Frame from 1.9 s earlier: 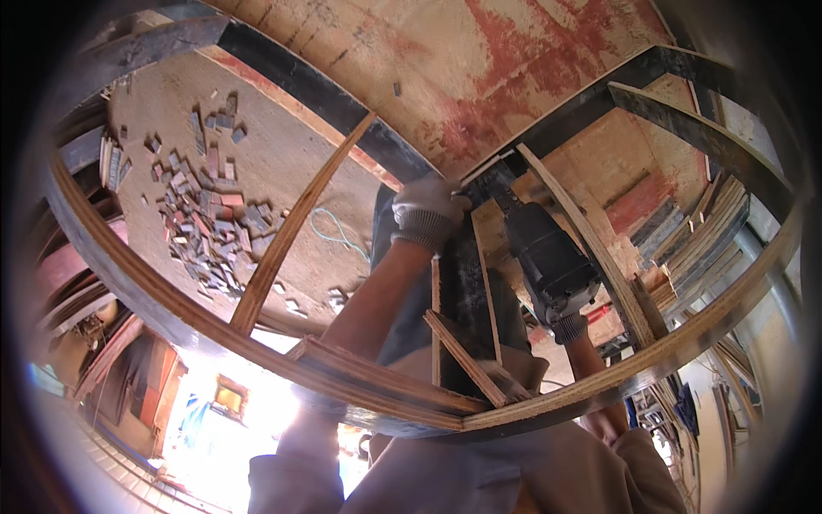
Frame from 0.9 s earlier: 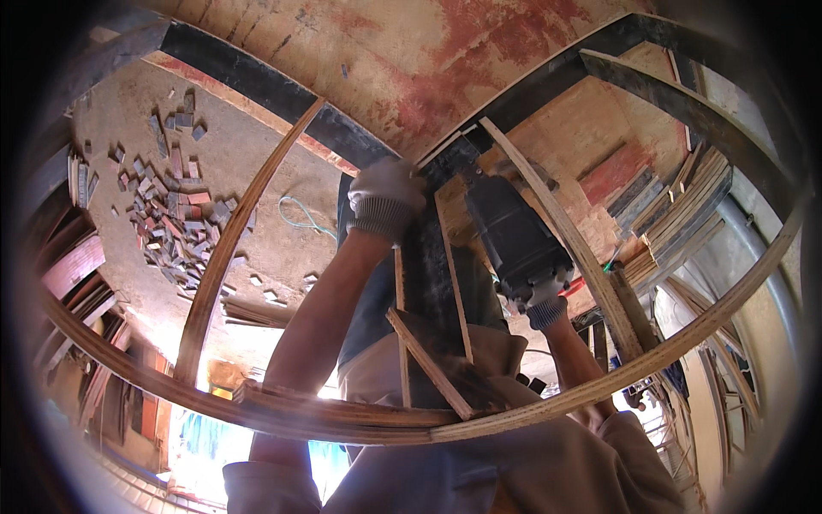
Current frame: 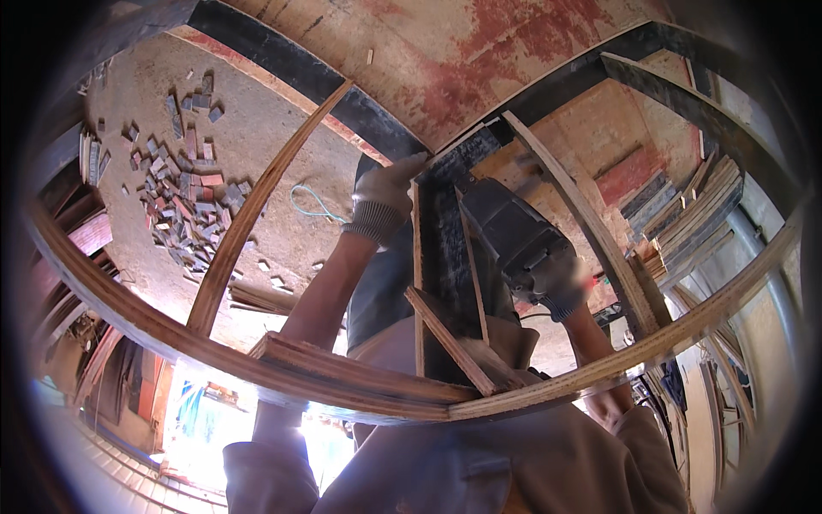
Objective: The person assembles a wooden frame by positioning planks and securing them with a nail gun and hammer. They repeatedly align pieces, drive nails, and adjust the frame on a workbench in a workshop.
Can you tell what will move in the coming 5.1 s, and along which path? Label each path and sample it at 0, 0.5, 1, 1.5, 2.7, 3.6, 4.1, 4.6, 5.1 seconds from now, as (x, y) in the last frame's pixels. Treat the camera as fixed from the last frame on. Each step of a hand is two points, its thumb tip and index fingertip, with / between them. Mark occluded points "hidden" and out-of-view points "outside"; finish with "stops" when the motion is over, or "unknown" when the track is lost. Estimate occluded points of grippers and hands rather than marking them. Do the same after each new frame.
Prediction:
black pneumatic nail gun: (511, 231) (500, 227) (505, 207) (526, 265) (445, 243) (352, 217) stops
left hand: (406, 176)/(423, 159) (389, 195)/(403, 162) (264, 274)/(243, 251) (421, 404)/(401, 300) (139, 300)/(125, 366) (545, 436)/(488, 227) (537, 451)/(509, 318) (554, 459)/(533, 309) (536, 458)/(517, 285)
right hand: (501, 283)/(504, 249) (505, 246)/(498, 228) (556, 251)/(549, 243) (502, 285)/(499, 293) (429, 263)/(424, 257) (341, 218)/(326, 228) (345, 213)/(326, 218) (336, 210)/(320, 216) (334, 215)/(317, 222)

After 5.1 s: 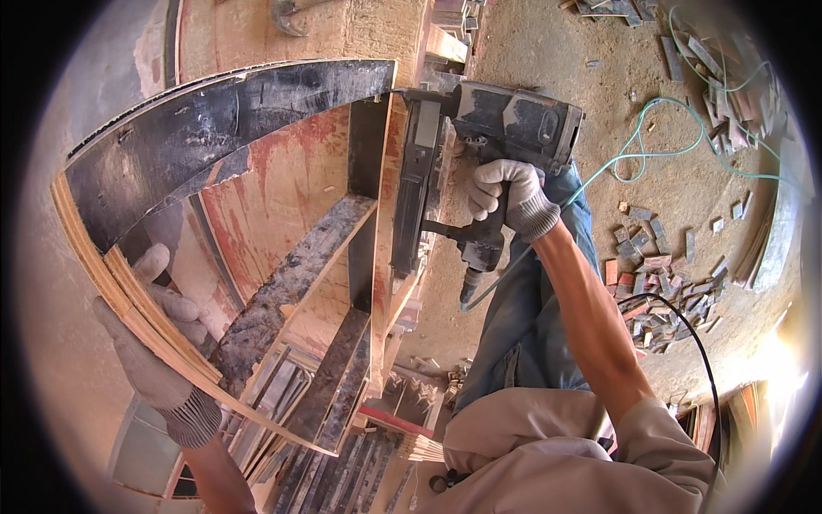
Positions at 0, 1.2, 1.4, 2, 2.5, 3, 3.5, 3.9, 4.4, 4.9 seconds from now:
black pneumatic nail gun: (485, 148) outside outside outside hidden hidden hidden hidden hidden hidden
left hand: (98, 299)/(152, 255) (161, 253)/(198, 256) (155, 253)/(188, 252) (148, 236)/(177, 235) (139, 215)/(156, 190) (137, 91)/(158, 57) (136, 96)/(159, 57) (135, 97)/(163, 55) (133, 103)/(164, 57) (134, 108)/(166, 59)
right hand: (482, 170)/(503, 189) outside outside outside unknown

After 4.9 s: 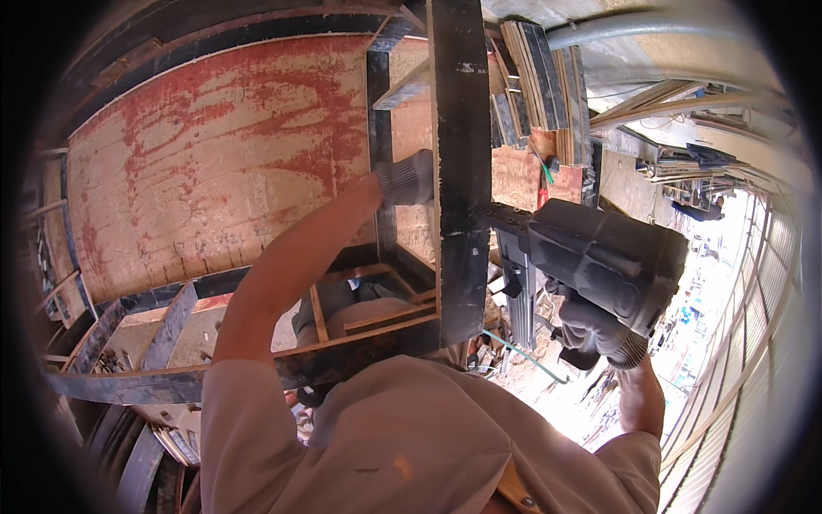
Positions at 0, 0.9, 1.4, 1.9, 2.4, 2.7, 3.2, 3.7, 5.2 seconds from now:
black pneumatic nail gun: (591, 263) (613, 129) (596, 96) (605, 91) (594, 85) (635, 128) (576, 320) (529, 346) (540, 367)
left hand: (449, 144)/(460, 166) (445, 64)/(470, 65) (451, 86)/(475, 79) (447, 76)/(475, 72) (416, 67)/(474, 78) (401, 42)/(465, 63) (384, 219)/(363, 232) (392, 296)/(361, 296) (388, 281)/(339, 297)
right hand: (557, 315)/(567, 313) (609, 170)/(627, 191) (595, 132)/(611, 147) (601, 129)/(622, 144) (595, 121)/(607, 134) (624, 175)/(634, 190) (548, 361)/(556, 367) (514, 379)/(515, 383) (510, 396)/(515, 402)

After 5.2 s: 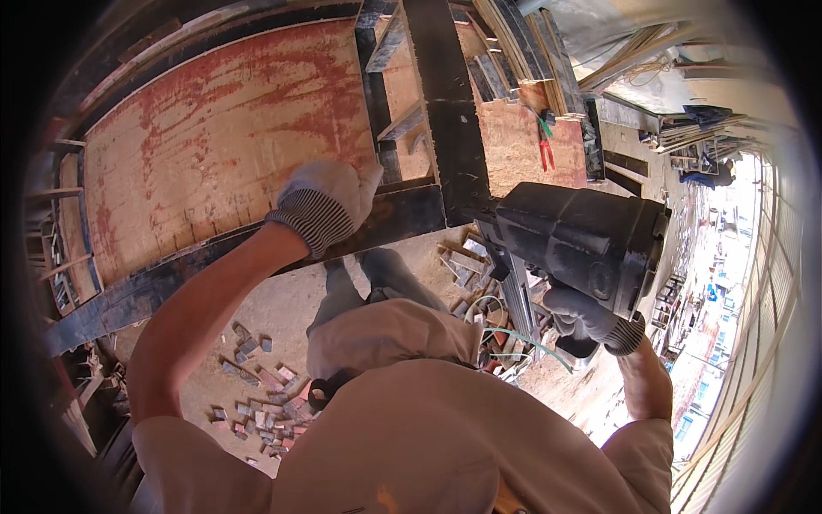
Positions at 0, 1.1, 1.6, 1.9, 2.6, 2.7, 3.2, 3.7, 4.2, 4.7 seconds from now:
black pneumatic nail gun: (568, 251) (530, 246) (543, 243) (545, 245) (567, 223) (549, 219) (522, 219) (503, 215) (500, 217) (477, 213)
left hand: (384, 167)/(338, 202) (379, 165)/(342, 195) (377, 164)/(348, 191) (380, 166)/(346, 191) (393, 165)/(358, 187) (384, 162)/(351, 187) (354, 168)/(326, 195) (340, 175)/(316, 198) (340, 175)/(318, 202) (353, 174)/(325, 197)
right hand: (542, 296)/(549, 304) (505, 290)/(510, 291) (517, 299)/(515, 296) (519, 300)/(514, 294) (557, 247)/(551, 252) (545, 241)/(536, 247) (527, 237)/(523, 241) (504, 231)/(496, 234) (505, 233)/(488, 238) (476, 221)/(484, 228)

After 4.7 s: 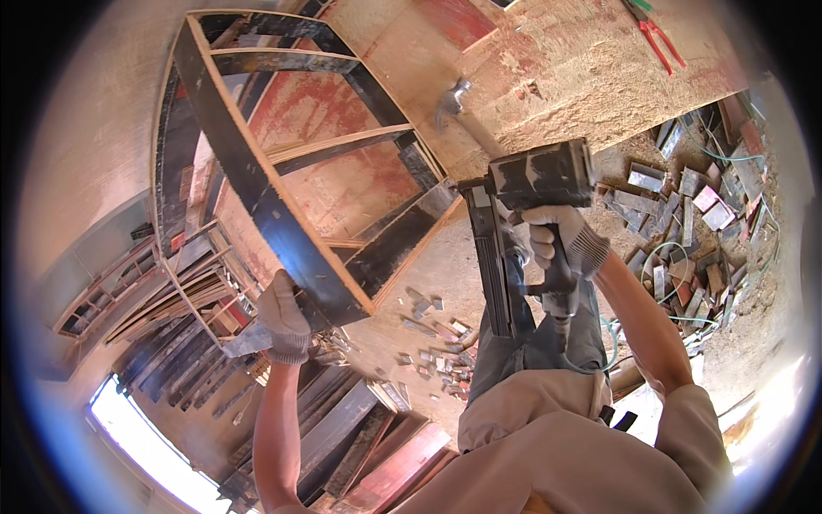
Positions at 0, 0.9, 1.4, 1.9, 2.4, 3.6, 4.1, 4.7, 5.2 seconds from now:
black pneumatic nail gun: (527, 203) (528, 202) (506, 288) (451, 391) (441, 381) (187, 478) (181, 316) (206, 304) (208, 293)
left hand: (279, 276)/(292, 282) (282, 289)/(276, 271) (280, 245)/(295, 238) (265, 280)/(272, 266) (298, 250)/(309, 225) (325, 251)/(338, 244) (336, 314)/(343, 296) (311, 303)/(299, 282) (310, 305)/(317, 294)
right hand: (526, 215)/(538, 226) (527, 204)/(518, 212) (505, 290)/(493, 282) (441, 396)/(435, 372) (440, 384)/(444, 398) (235, 494)/(253, 480) (203, 354)/(190, 358) (218, 317)/(200, 327) (220, 315)/(207, 314)

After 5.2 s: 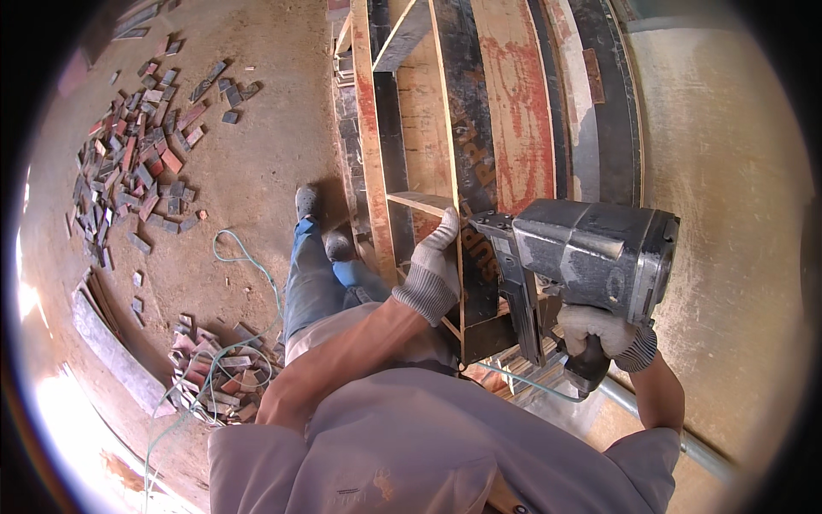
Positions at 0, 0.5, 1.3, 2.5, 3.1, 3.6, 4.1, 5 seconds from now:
black pneumatic nail gun: (581, 263) (585, 262) (644, 171) (571, 9) (584, 19) outside outside outside
left hand: (444, 202)/(458, 241) (426, 201)/(469, 220) (391, 65)/(426, 86) (422, 3)/(462, 19) (401, 24)/(453, 44) outside outside outside
right hand: (566, 322)/(574, 343) (572, 312)/(579, 333) (624, 224)/(648, 244) (567, 36)/(590, 46) (583, 44)/(584, 49) outside outside outside

